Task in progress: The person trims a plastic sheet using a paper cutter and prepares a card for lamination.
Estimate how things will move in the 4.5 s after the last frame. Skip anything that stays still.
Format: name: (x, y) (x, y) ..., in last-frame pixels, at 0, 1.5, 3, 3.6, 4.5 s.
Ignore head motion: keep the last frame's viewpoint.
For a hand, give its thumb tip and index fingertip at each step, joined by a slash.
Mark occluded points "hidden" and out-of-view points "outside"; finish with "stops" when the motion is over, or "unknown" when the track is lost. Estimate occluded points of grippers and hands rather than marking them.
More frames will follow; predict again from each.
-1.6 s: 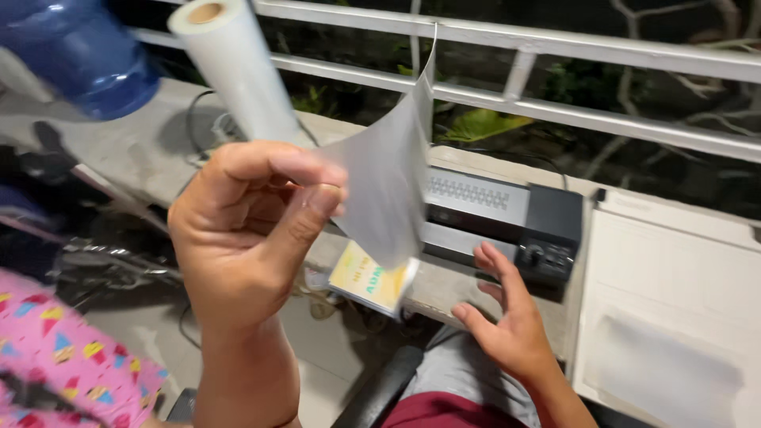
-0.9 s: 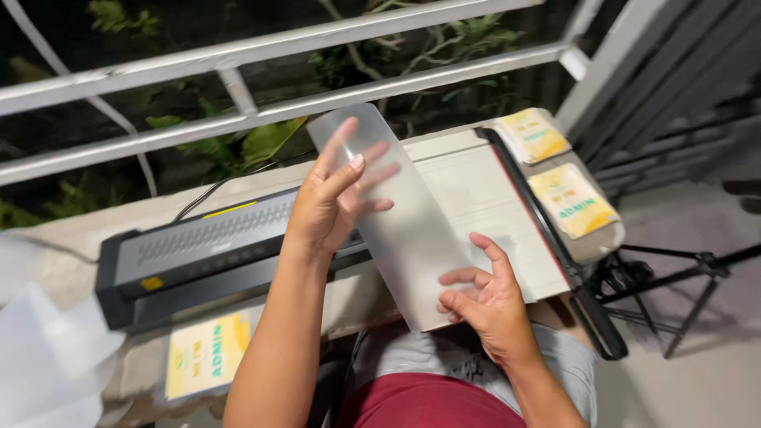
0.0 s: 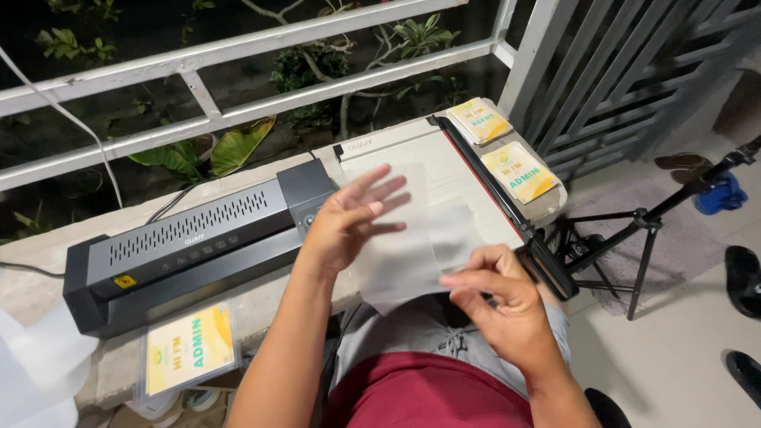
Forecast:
translucent plastic laminating sheet: (392, 238) (422, 340) (427, 356) stops
left hand: (383, 209)/(389, 168) (407, 307)/(414, 277) (423, 326)/(440, 305) (427, 319)/(442, 300) (432, 322)/(443, 301)
right hand: (454, 294)/(445, 278) (454, 303)/(465, 271) (451, 312)/(457, 279) (453, 309)/(458, 282) (457, 309)/(460, 279)

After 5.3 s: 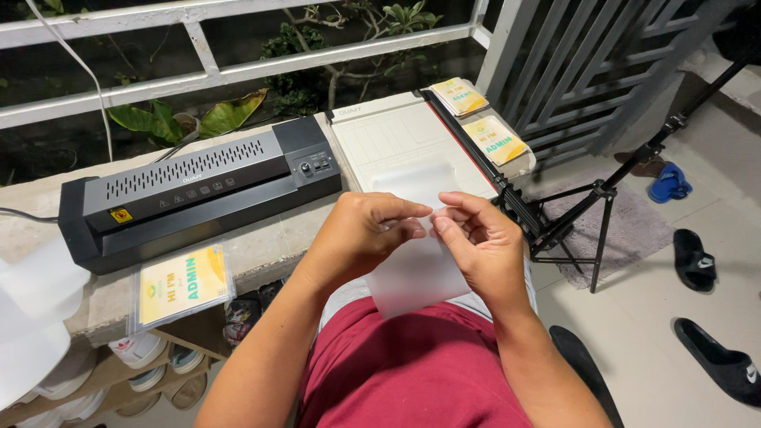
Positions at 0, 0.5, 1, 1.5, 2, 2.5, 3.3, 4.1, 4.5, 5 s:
translucent plastic laminating sheet: (417, 265) (417, 265) (419, 261) (419, 258) (419, 257) (419, 258) (385, 228) (380, 209) (393, 217) (389, 214)
left hand: (419, 231)/(429, 212) (419, 230)/(429, 211) (413, 231)/(422, 214) (414, 227)/(422, 212) (411, 229)/(419, 214) (413, 230)/(423, 216) (373, 205)/(376, 196) (348, 184)/(343, 168) (373, 189)/(367, 174) (366, 180)/(361, 169)
right hand: (438, 219)/(442, 196) (438, 220)/(438, 205) (443, 217)/(444, 201) (442, 217)/(446, 202) (442, 216)/(451, 190) (442, 218)/(446, 200) (494, 201)/(480, 181) (438, 272)/(447, 175) (446, 215)/(457, 202) (449, 210)/(459, 195)

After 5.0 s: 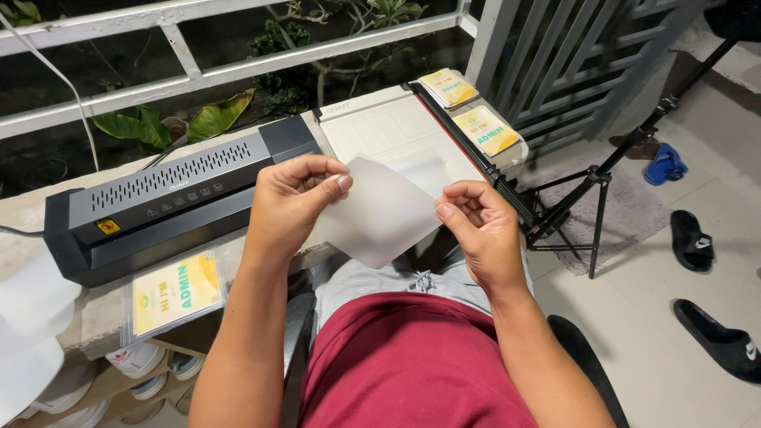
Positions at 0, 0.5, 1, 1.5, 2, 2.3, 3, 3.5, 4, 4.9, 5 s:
translucent plastic laminating sheet: (377, 213) (380, 211) (388, 209) (387, 207) (384, 204) (384, 205) (413, 181) (424, 165) (429, 134) (410, 104) (406, 103)
left hand: (351, 180)/(345, 168) (353, 180)/(348, 167) (364, 178)/(359, 168) (364, 177)/(358, 167) (357, 177)/(350, 167) (358, 178)/(353, 168) (377, 157)/(374, 156) (372, 135)/(373, 137) (368, 127)/(361, 125) (372, 137)/(362, 137) (366, 138)/(357, 136)
right hand: (437, 206)/(447, 189) (441, 198)/(448, 184) (440, 201)/(444, 189) (444, 195)/(446, 193) (449, 197)/(448, 194) (451, 201)/(452, 194) (488, 157)/(460, 134) (478, 145)/(477, 147) (480, 107)/(479, 98) (477, 174)/(493, 170) (478, 171)/(495, 166)

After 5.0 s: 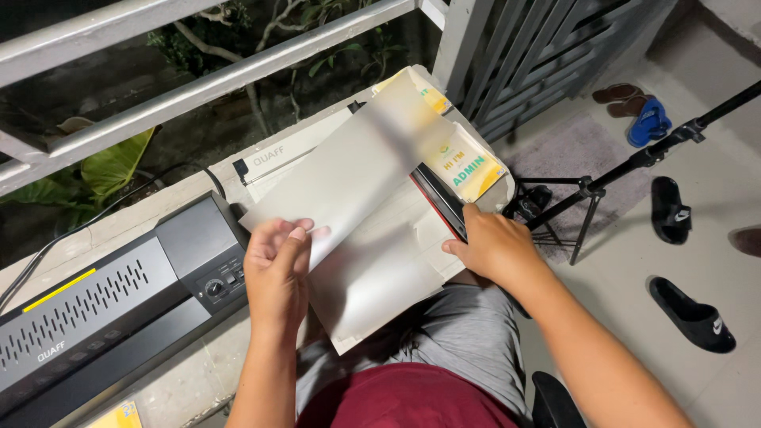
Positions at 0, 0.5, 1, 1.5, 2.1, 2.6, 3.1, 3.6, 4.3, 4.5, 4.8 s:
translucent plastic laminating sheet: (350, 169) (350, 181) (363, 185) (370, 196) (387, 180) (378, 148) stops
black paper cutter blade arm with handle: (447, 212) (457, 210) (476, 192) (485, 58) stops
left hand: (301, 229)/(288, 226) (295, 230)/(285, 228) (308, 228)/(298, 225) (311, 232)/(301, 231) (331, 219)/(294, 200) (395, 167)/(379, 153) (380, 159)/(360, 148) (377, 156)/(357, 144) (378, 159)/(358, 142) stops
right hand: (450, 243)/(471, 226) (455, 220)/(447, 190) (465, 189)/(458, 164) (528, 60)/(521, 87) (465, 162)/(493, 135) (447, 120)/(462, 104) (437, 111)/(449, 96) (447, 116)/(453, 95) (403, 142)/(362, 127) stops

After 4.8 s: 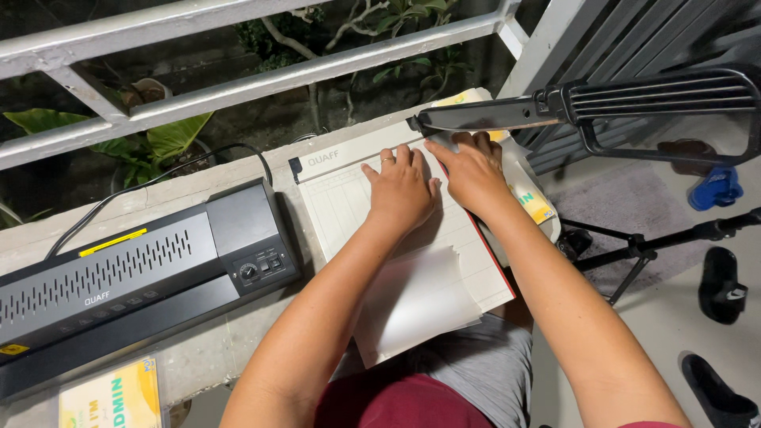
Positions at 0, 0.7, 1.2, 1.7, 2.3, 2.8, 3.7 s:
translucent plastic laminating sheet: (433, 163) (437, 162) (438, 166) stops
black paper cutter blade arm with handle: (565, 103) (568, 103) (581, 160) (614, 197) (648, 220) (585, 246) (532, 265)
right hand: (456, 167)/(424, 145) (571, 83)/(569, 57) outside/(632, 154) outside/(618, 169) outside/(621, 209) (721, 270)/(591, 295) (566, 300)/(559, 338)

